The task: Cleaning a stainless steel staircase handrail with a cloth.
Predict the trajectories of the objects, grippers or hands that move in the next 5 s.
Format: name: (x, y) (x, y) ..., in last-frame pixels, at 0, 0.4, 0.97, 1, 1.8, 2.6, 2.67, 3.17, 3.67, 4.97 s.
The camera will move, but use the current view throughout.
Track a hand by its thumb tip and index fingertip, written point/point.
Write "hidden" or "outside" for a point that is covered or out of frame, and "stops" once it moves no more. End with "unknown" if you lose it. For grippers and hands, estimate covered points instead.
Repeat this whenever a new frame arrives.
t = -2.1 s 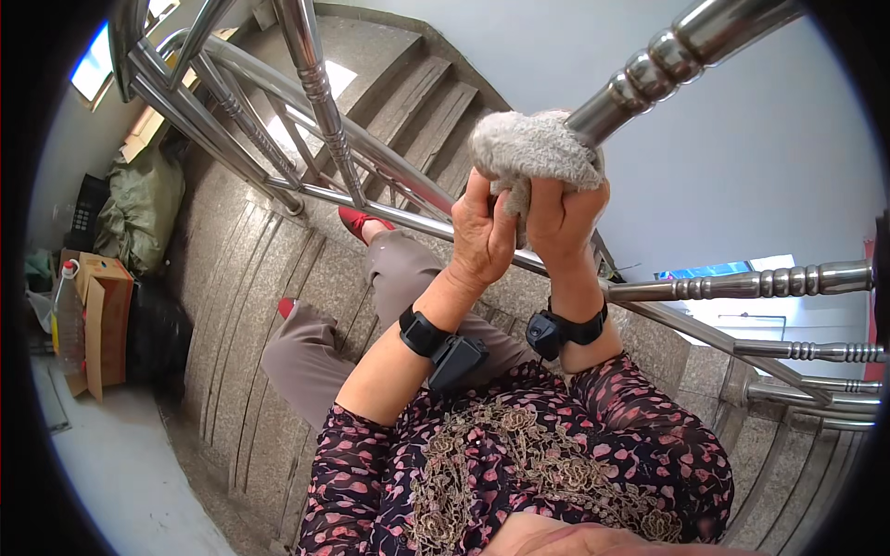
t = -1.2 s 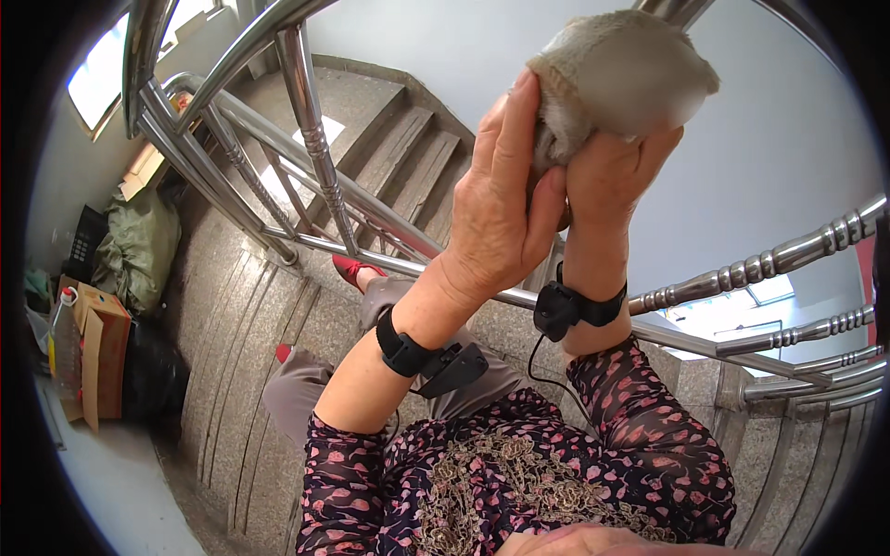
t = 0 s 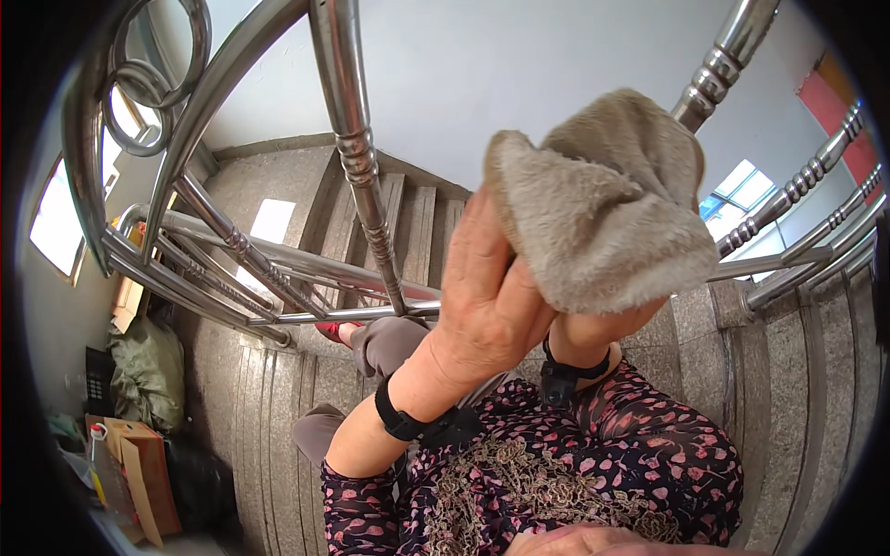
gray-beige cleaning cloth: (605, 206) (649, 206) (673, 78) (675, 75) (601, 188) (547, 270) (548, 271) (541, 284) (544, 283) (552, 269)
left hand: (560, 264)/(538, 209) (630, 252)/(630, 204) (645, 199)/(629, 117) (650, 198)/(636, 108) (569, 260)/(557, 240) (526, 310)/(519, 290) (526, 310)/(519, 291) (517, 306)/(523, 296) (516, 305)/(515, 290) (540, 266)/(535, 285)
right hand: (602, 255)/(667, 166) (660, 218)/(714, 184) (726, 27)/(704, 19) (737, 13)/(708, 6) (621, 177)/(632, 154) (542, 268)/(558, 250) (542, 268)/(557, 250) (545, 303)/(554, 262) (535, 294)/(549, 270) (563, 267)/(579, 239)

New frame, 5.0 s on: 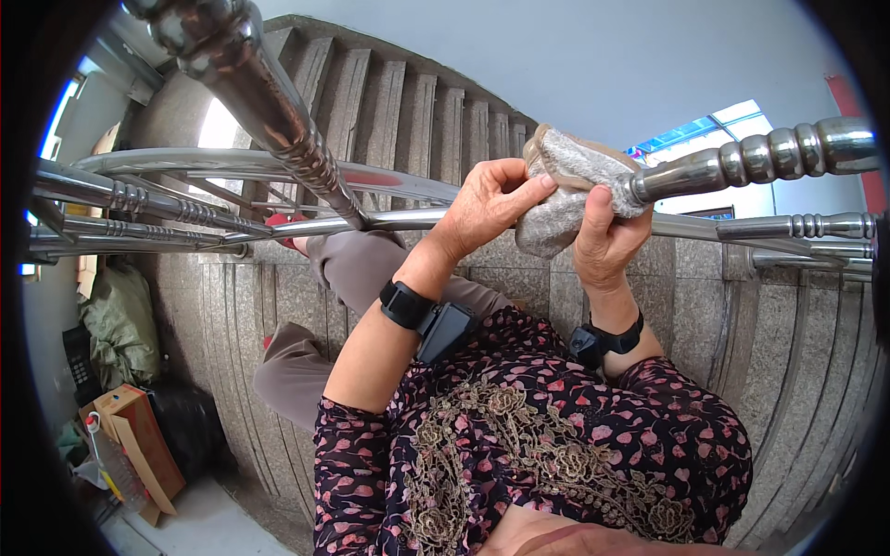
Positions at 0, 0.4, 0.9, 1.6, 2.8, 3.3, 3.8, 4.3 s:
gray-beige cleaning cloth: (572, 188) (564, 191) (576, 194) (564, 205) (358, 248) (245, 285) (165, 232) (138, 140)
left hand: (553, 179)/(542, 202) (546, 182)/(545, 196) (546, 186)/(553, 193) (544, 192)/(556, 170) (317, 216)/(329, 202) (223, 289)/(228, 266) (186, 326)/(162, 288) (179, 331)/(165, 291)
right hand: (593, 193)/(614, 156) (573, 208)/(601, 171) (610, 204)/(617, 156) (557, 220)/(581, 183) (339, 239)/(327, 230) (198, 254)/(190, 245) (128, 201)/(136, 193) (98, 126)/(106, 110)

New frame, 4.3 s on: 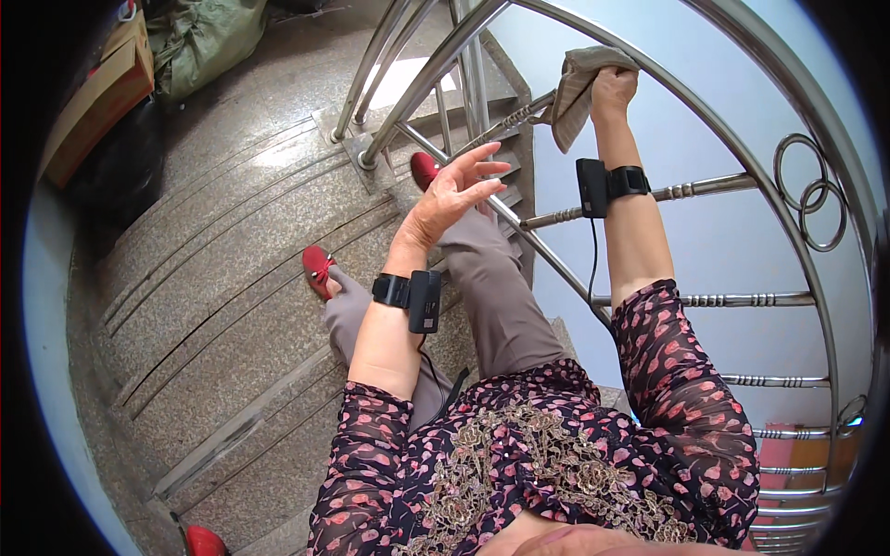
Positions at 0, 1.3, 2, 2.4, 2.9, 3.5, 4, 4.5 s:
gray-beige cleaning cloth: (581, 86) (457, 151) (442, 168) (495, 166) (454, 180) (483, 191) (499, 213) (540, 263)
left hand: (497, 183)/(498, 147) (477, 148)/(482, 145) (456, 154)/(465, 156) (479, 153)/(501, 159) (467, 149)/(476, 156) (469, 179)/(480, 186) (490, 200)/(488, 211) (535, 244)/(529, 243)
right hand: (611, 54)/(613, 55) (468, 155)/(471, 144) (453, 168)/(463, 169) (510, 169)/(508, 156) (461, 196)/(467, 191) (482, 225)/(481, 216) (498, 249)/(496, 238) (555, 289)/(541, 270)

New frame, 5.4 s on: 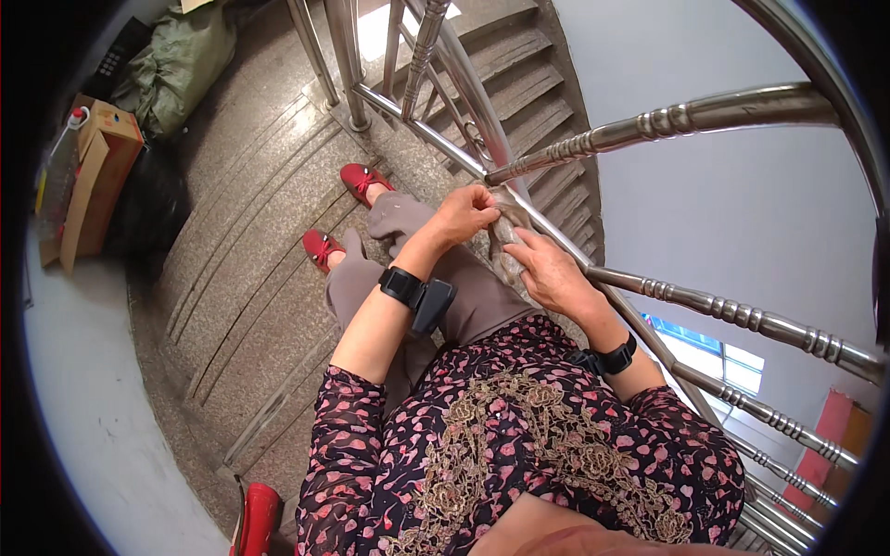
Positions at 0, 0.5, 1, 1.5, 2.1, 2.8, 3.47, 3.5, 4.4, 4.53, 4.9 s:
gray-beige cleaning cloth: (506, 222) (548, 228) (635, 222) (721, 244) (794, 302) (781, 328) (799, 306) (806, 309) (824, 166) (822, 170) (810, 154)
left hand: (497, 213)/(493, 208) (536, 188)/(540, 182) (618, 211)/(618, 171) (708, 243)/(713, 201) (781, 302)/(810, 265) (790, 304)/(799, 270) (857, 329)/(864, 285) (863, 332)/(871, 286) unknown
right hand: (529, 267)/(510, 248) (587, 257)/(568, 225) (642, 277)/(675, 233) (691, 307)/(756, 266) (748, 340)/(815, 328) (771, 339)/(811, 325) (722, 328)/(781, 271) (729, 330)/(788, 277) (769, 228)/(843, 205) (759, 220)/(836, 196) (748, 197)/(827, 178)

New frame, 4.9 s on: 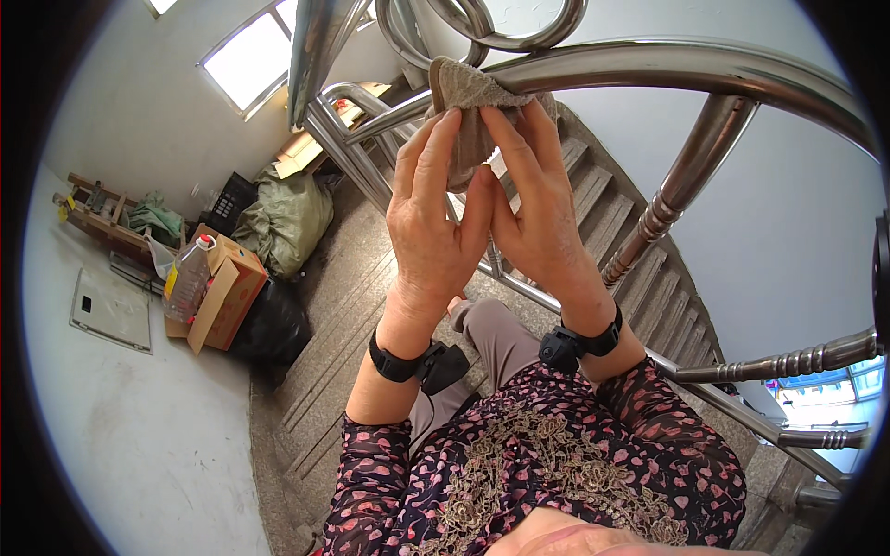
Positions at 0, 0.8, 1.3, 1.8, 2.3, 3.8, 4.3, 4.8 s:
gray-beige cleaning cloth: (476, 111) (446, 108) (453, 112) (499, 83) (491, 91) (589, 23) (489, 33) (428, 34)
left hand: (477, 167)/(452, 115) (452, 123)/(418, 78) (440, 127)/(420, 94) (494, 113)/(459, 45) (476, 117)/(459, 68) (527, 73)/(510, 18) (481, 100)/(452, 51) (378, 69)/(389, 46)
right hand: (496, 171)/(490, 104) (464, 171)/(455, 112) (472, 173)/(465, 115) (505, 173)/(517, 105) (492, 189)/(497, 120) (465, 133)/(470, 7) (404, 129)/(409, 44) (355, 107)/(375, 36)

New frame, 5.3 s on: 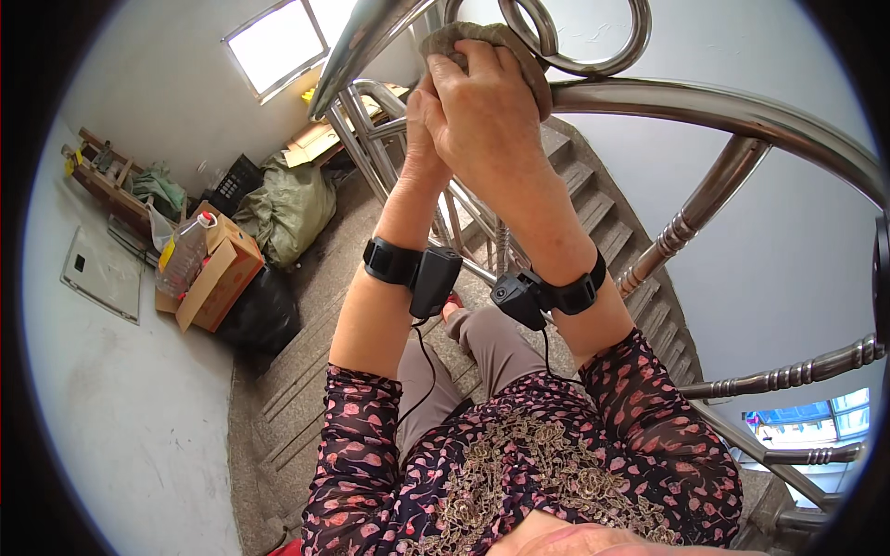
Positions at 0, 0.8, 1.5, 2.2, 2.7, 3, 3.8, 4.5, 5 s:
gray-beige cleaning cloth: (494, 50) (494, 103) (573, 133) (486, 146) (491, 156) (488, 168) (488, 194) (487, 211) (488, 216)
left hand: (428, 76)/(456, 57) (456, 89)/(480, 74) (541, 167)/(543, 109) (474, 170)/(467, 135) (489, 171)/(477, 147) (490, 179)/(481, 160) (495, 205)/(487, 190) (498, 219)/(489, 205) (496, 223)/(488, 212)
right hand: (425, 98)/(439, 61) (476, 151)/(481, 107) (589, 168)/(624, 124) (491, 153)/(517, 121) (492, 172)/(511, 141) (492, 182)/(508, 155) (499, 206)/(505, 182) (495, 224)/(504, 206) (494, 224)/(506, 215)

